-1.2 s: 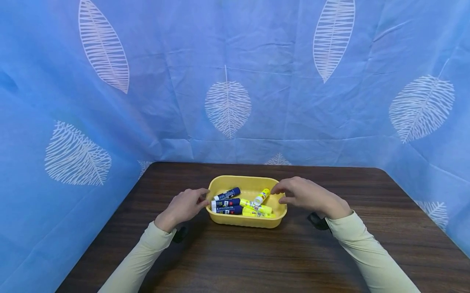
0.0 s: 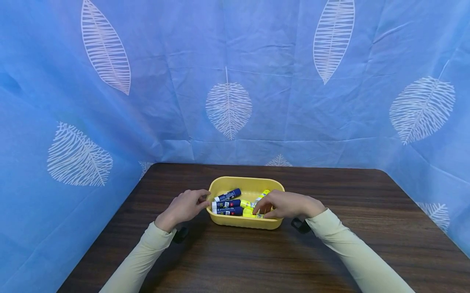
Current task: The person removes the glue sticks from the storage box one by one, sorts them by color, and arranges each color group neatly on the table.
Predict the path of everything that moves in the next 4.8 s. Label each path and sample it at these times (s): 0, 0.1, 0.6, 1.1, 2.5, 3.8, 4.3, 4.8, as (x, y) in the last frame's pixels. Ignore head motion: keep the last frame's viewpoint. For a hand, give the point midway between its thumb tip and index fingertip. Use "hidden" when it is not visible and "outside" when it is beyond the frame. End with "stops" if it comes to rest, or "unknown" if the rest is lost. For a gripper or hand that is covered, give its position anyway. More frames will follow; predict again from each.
yellow glue stick: (255, 213) (255, 213) (255, 214) (258, 209) (298, 178) (299, 187) (298, 190) (298, 192)
right hand: (266, 217) (266, 217) (265, 216) (267, 208) (309, 179) (309, 186) (308, 189) (306, 192)

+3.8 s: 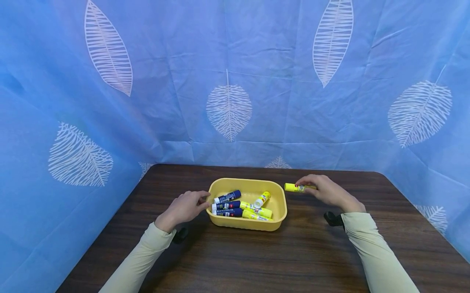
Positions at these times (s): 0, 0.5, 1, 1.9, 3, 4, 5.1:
yellow glue stick: (298, 189) (297, 191) (298, 194) (298, 197) (298, 199) (297, 198) (291, 200)
right hand: (308, 188) (307, 191) (306, 194) (306, 196) (305, 197) (306, 195) (287, 192)

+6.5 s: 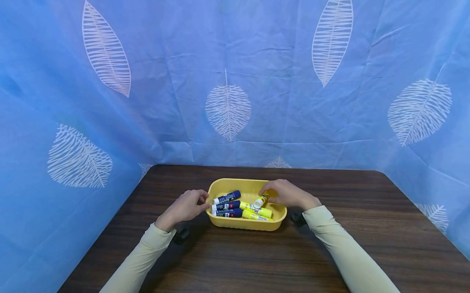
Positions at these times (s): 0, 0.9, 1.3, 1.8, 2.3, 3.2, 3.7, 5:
yellow glue stick with white end: (261, 199) (261, 199) (258, 197) (265, 189) (281, 189) (308, 199) (305, 202) (300, 208)
right hand: (271, 198) (268, 200) (266, 196) (272, 190) (288, 191) (316, 200) (313, 204) (308, 208)

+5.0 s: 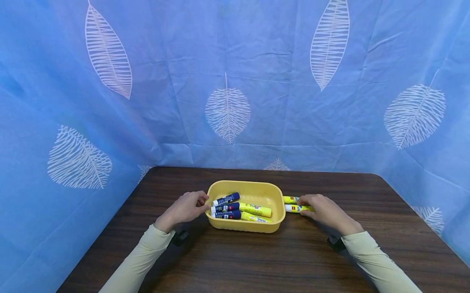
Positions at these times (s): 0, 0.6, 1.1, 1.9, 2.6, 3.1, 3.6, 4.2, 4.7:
right hand: (307, 210) (305, 210) (305, 210) (306, 209) (305, 210) (304, 208) (305, 208) (302, 201) (285, 190)

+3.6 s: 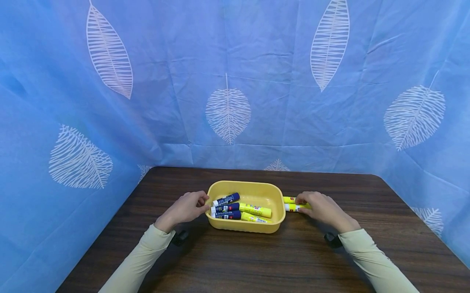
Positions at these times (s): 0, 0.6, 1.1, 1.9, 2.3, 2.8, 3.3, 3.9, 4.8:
long yellow glue stick: (255, 209) (255, 209) (255, 209) (255, 209) (255, 209) (255, 210) (255, 210) (255, 208) (271, 198)
right hand: (305, 209) (302, 201) (286, 190) (271, 204) (269, 209) (267, 211) (267, 212) (267, 209) (285, 201)

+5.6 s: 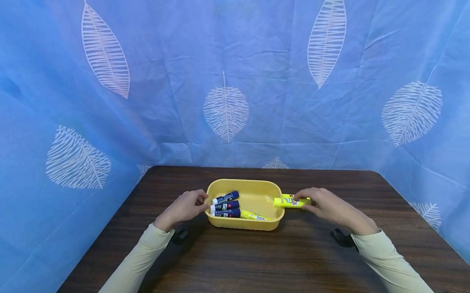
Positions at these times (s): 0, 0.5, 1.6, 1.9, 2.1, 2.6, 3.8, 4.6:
long yellow glue stick: (292, 203) (296, 203) (302, 207) (301, 210) stops
right hand: (306, 204) (309, 204) (315, 210) (314, 212) (314, 213) (312, 213) (315, 210) (315, 210)

